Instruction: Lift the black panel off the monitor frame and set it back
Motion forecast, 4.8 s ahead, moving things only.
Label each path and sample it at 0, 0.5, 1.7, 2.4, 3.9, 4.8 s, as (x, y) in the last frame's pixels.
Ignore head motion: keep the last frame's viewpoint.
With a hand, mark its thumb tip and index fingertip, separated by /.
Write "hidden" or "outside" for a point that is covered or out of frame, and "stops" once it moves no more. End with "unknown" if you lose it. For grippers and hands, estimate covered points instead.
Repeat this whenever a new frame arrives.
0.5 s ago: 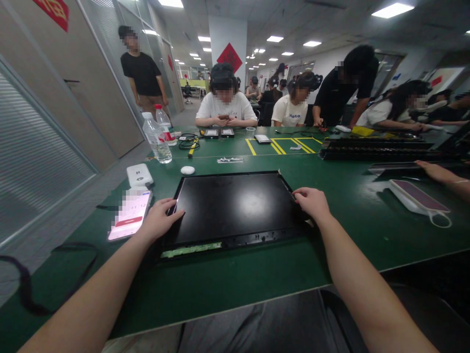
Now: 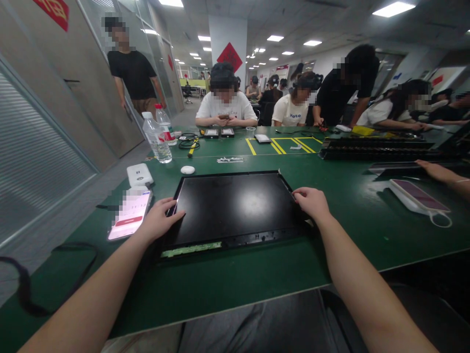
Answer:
thin black rectangular panel: (232, 205) (231, 204) (232, 202) (232, 200) (231, 195) (234, 186)
left hand: (184, 211)/(179, 205) (184, 212)/(180, 205) (172, 202)/(174, 199) (178, 201)/(175, 194) (177, 198)/(183, 185) (164, 197)/(172, 180)
right hand: (297, 195)/(292, 195) (296, 196)/(291, 196) (296, 199)/(294, 197) (296, 199)/(294, 198) (295, 198)/(296, 191) (302, 183)/(301, 183)

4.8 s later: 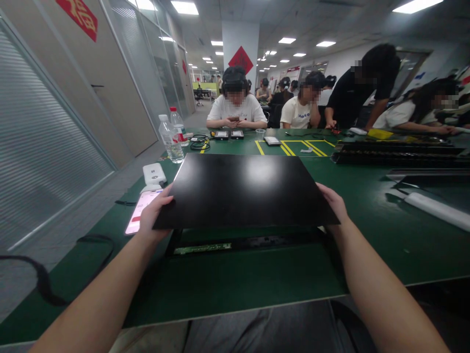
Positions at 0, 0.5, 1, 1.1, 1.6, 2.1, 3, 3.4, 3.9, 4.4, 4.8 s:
thin black rectangular panel: (245, 187) (267, 185) (330, 175) (337, 176) (341, 182) (334, 182) (328, 182) stops
left hand: (178, 196)/(185, 180) (185, 196)/(192, 192) (198, 207)/(199, 200) (198, 207)/(199, 200) (199, 209)/(198, 200) (200, 211)/(199, 201) (203, 216)/(201, 206) stops
right hand: (314, 187)/(313, 187) (330, 190)/(326, 185) (347, 192)/(358, 194) (350, 192)/(362, 194) (352, 193)/(363, 193) (339, 196)/(350, 195) (332, 192)/(336, 191) stops

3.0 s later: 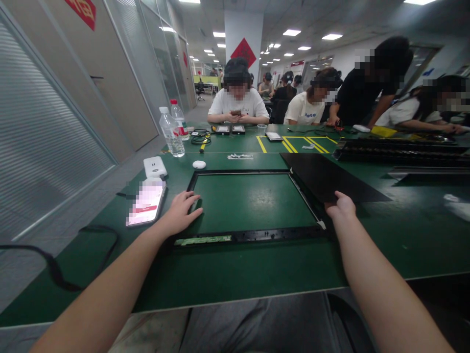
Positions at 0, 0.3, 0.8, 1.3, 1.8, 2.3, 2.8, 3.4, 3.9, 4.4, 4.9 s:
thin black rectangular panel: (328, 178) (328, 178) (328, 178) (327, 178) (327, 178) (329, 176) (289, 171) (247, 184) (232, 184) (237, 186) (240, 191)
left hand: (203, 209)/(201, 199) (202, 210)/(200, 200) (202, 210)/(200, 200) (201, 210)/(200, 200) (201, 210)/(201, 200) (199, 203)/(198, 194) (176, 184)/(180, 180) (171, 187)/(177, 177) (157, 183)/(165, 174) (177, 192)/(184, 179) (187, 194)/(189, 185)

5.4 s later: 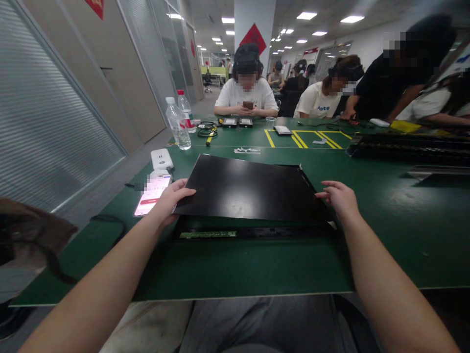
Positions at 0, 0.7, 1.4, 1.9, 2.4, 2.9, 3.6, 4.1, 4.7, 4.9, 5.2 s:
right hand: (324, 190)/(319, 184) (322, 195)/(317, 188) (321, 194)/(316, 191) (319, 194)/(315, 192) (320, 194)/(315, 192) (318, 194)/(313, 193) (317, 194)/(312, 191) (316, 194)/(310, 193) (315, 196)/(310, 194) (314, 196)/(310, 194) (319, 194)/(315, 188)

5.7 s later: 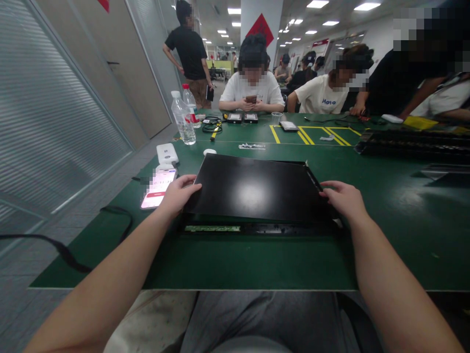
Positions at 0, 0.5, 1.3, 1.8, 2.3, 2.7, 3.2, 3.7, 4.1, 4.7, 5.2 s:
left hand: (203, 186)/(200, 180) (207, 194)/(201, 192) (207, 196)/(202, 190) (207, 196)/(201, 190) (209, 210)/(208, 185) (202, 223)/(212, 191) (200, 223)/(213, 195) (199, 224)/(211, 198) (199, 193)/(201, 184) (197, 188)/(203, 187) (198, 178)/(198, 173)
right hand: (325, 192)/(320, 186) (325, 192)/(320, 186) (326, 192)/(320, 187) (326, 192)/(320, 188) (325, 190)/(320, 188) (311, 196)/(304, 192) (310, 195)/(304, 194) (309, 194)/(302, 194) (310, 191)/(303, 192) (315, 191)/(312, 185) (314, 190)/(314, 186)

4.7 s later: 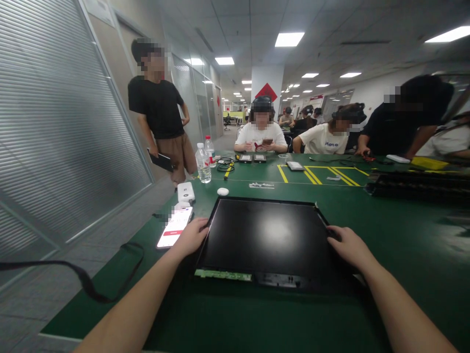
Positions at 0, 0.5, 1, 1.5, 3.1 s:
thin black rectangular panel: (267, 235) (265, 230) (265, 231) (266, 233) (361, 210)
left hand: (210, 228)/(215, 226) (212, 218)/(213, 212) (217, 227)/(215, 215) (219, 227)/(221, 216) (223, 237)/(222, 223)
right hand: (329, 236)/(326, 228) (328, 235)/(327, 229) (329, 235)/(327, 230) (330, 237)/(329, 235) (380, 227)/(397, 231)

